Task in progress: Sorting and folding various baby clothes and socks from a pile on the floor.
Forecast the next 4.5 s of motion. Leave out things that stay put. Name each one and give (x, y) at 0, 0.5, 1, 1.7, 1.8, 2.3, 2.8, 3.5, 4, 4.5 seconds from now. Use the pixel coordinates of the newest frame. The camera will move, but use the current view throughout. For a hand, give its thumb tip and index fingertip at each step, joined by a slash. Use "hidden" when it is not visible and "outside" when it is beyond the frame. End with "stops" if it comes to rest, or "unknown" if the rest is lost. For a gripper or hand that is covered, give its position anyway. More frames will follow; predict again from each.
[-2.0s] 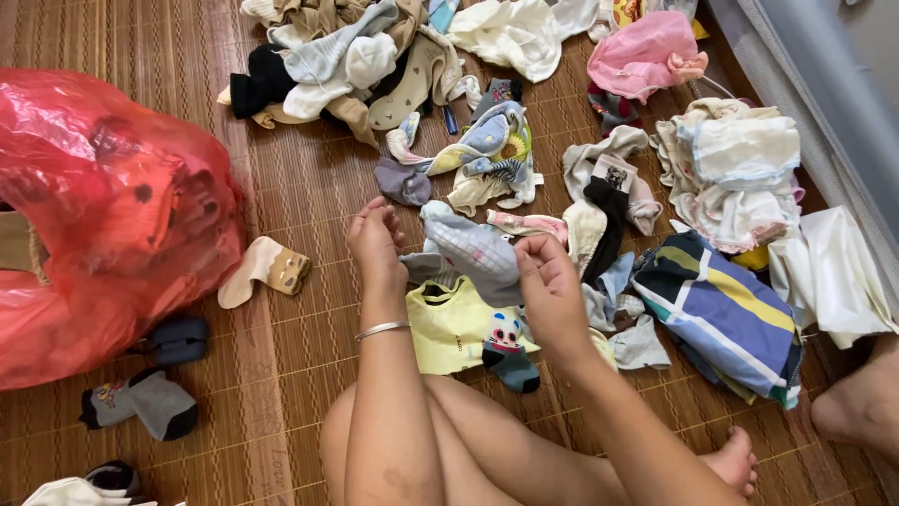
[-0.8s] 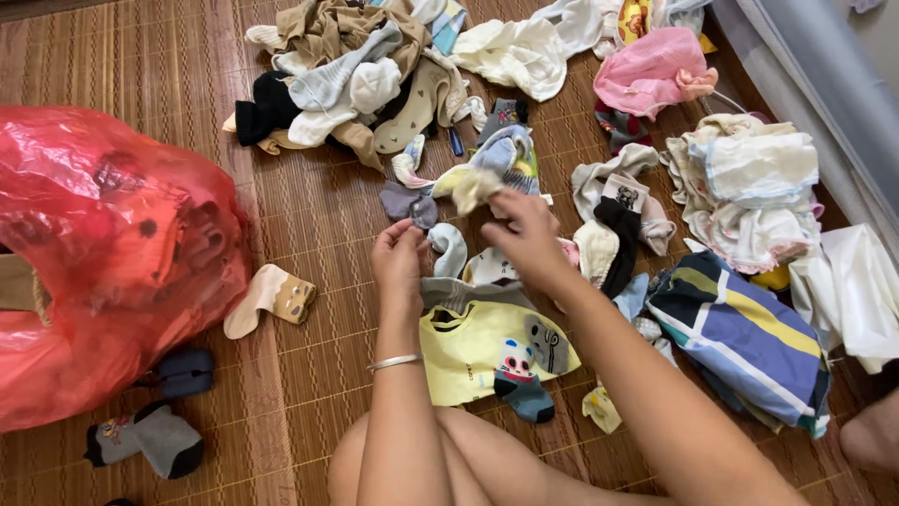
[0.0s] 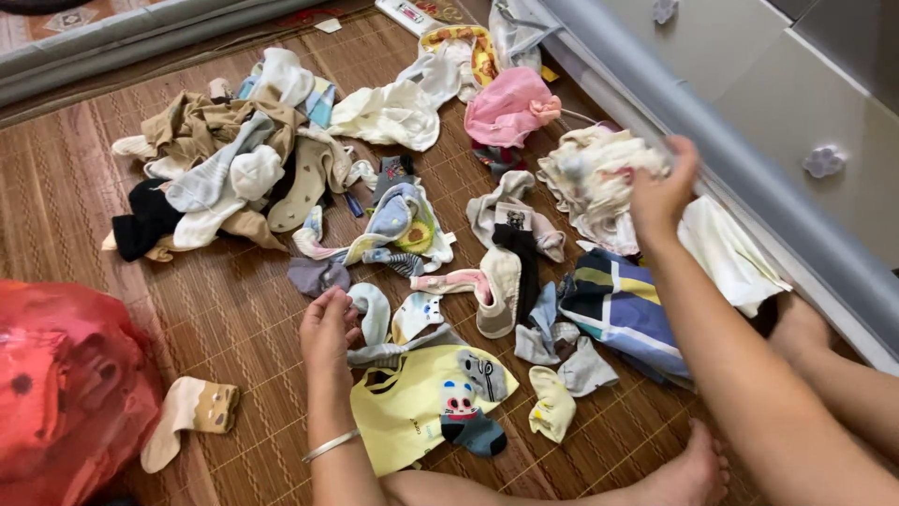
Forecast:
cream cloth with red print: (618, 171) (609, 190) stops
light blue patterned bib: (389, 218) (389, 218) (389, 218) (389, 218) (389, 218) (367, 180) (473, 141) (408, 281) (409, 300) (448, 258)
crocheted avocado pouch with green cord: (414, 236) (414, 236) (415, 242) (421, 257) (421, 257) (382, 219) (529, 273) hidden hidden (472, 324)
dark gray sock with black toe: (395, 173) (395, 173) (460, 171) (490, 241) stops
left hand: (338, 293)/(340, 290) (350, 297)/(350, 294) (345, 298)/(345, 294) (344, 296)/(342, 292) (345, 297)/(342, 293) (346, 302)/(344, 296) (400, 301)/(372, 273) (435, 316)/(429, 297) (383, 326)/(382, 259) (462, 349)/(424, 270)
right hand: (634, 169)/(664, 141) (496, 210)/(510, 199) (517, 130)/(518, 124) (641, 191)/(646, 184) (551, 219)/(554, 201) (410, 173)/(403, 141) (519, 148)/(497, 116) (459, 281)/(441, 253) (392, 359)/(413, 291) (478, 249)/(450, 245)

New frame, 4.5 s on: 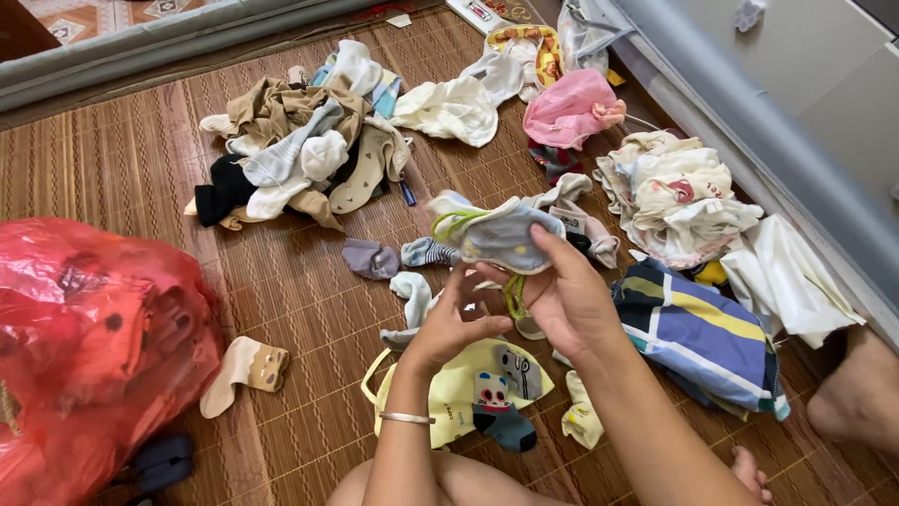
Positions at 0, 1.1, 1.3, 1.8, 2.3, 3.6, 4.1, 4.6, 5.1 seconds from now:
light blue patterned bib: (506, 236) (611, 235) (513, 256) (430, 251) (722, 223) hidden (628, 238) stops
crocheted avocado pouch with green cord: (520, 302) (333, 290) (389, 276) (401, 276) stops
cream printed bib: (362, 169) (362, 169) (362, 169) (362, 169) (362, 169) outside outside outside outside
long white sock: (301, 173) (301, 173) (301, 173) (301, 173) (301, 173) (301, 173) (301, 173) (327, 175) (316, 175)
light gray sock: (285, 150) (285, 150) (285, 150) (285, 150) (285, 150) (285, 150) (285, 150) (333, 151) (326, 153)
left hand: (507, 326)/(476, 252) (353, 285)/(358, 288) (384, 268)/(354, 273) (438, 272)/(448, 252) (370, 260)/(368, 249) (353, 246)/(354, 242) (342, 252)/(342, 246) (339, 258)/(338, 253) (362, 252)/(362, 248)
right hand: (535, 230)/(508, 224) (665, 220)/(645, 209) (570, 223)/(550, 219) (466, 205)/(455, 214) (777, 193)/(788, 198) (43, 287)/(22, 274) (53, 318)/(76, 306) (364, 175)/(350, 159) (354, 191)/(332, 144)

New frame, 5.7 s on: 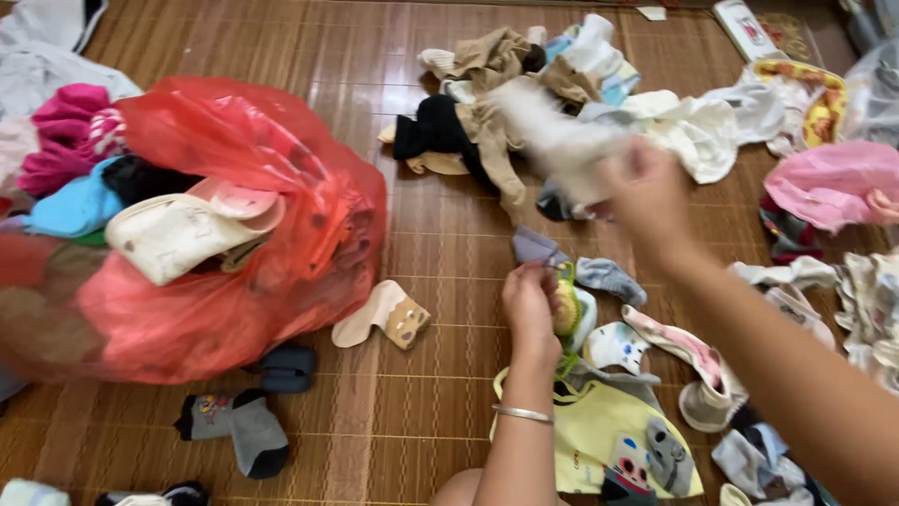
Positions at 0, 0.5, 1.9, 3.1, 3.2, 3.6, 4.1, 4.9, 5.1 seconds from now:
long white sock: (555, 141) (307, 452) (332, 347) stops
light gray sock: (597, 124) (593, 150) stops
long tan stocking: (494, 155) (494, 155) (546, 253) (583, 278) (617, 292) (669, 358) (672, 410) (706, 489) outside
left hand: (538, 268)/(542, 266) (525, 275)/(531, 273) (517, 271)/(521, 271) (555, 278)/(552, 266) (570, 292)/(572, 281) (589, 285)/(594, 295) (581, 285)/(588, 290) (554, 265)/(556, 262) (627, 291)/(629, 284)
right hand: (597, 164)/(594, 166) (343, 436)/(334, 424) (544, 237)/(549, 184) (586, 319)/(588, 303) (585, 314)/(589, 294) (703, 352)/(674, 350) (641, 396)/(643, 378) (686, 476)/(697, 490) (742, 354)/(713, 390)

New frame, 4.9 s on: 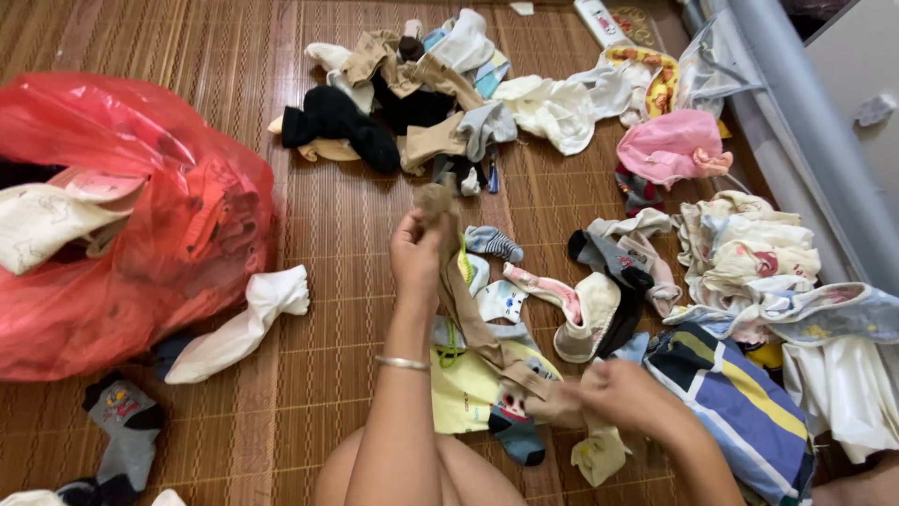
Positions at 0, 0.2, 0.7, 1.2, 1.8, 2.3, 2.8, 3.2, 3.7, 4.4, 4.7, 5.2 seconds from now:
long tan stocking: (475, 320) (522, 331) (570, 323) (625, 388) outside (779, 443) outside outside outside (833, 501) outside outside
left hand: (436, 217)/(439, 215) (490, 227)/(491, 221) (591, 313)/(569, 317) (558, 340)/(554, 333) (753, 407)/(732, 385) (765, 445)/(798, 402) (749, 479)/(763, 443) (772, 505)/(716, 416) outside outside outside outside
right hand: (562, 382)/(574, 394) (587, 269)/(574, 306) (598, 276)/(582, 289) (658, 395)/(674, 386) outside (758, 486)/(752, 450) outside (769, 505)/(732, 477) outside (763, 435)/(728, 408) outside outside

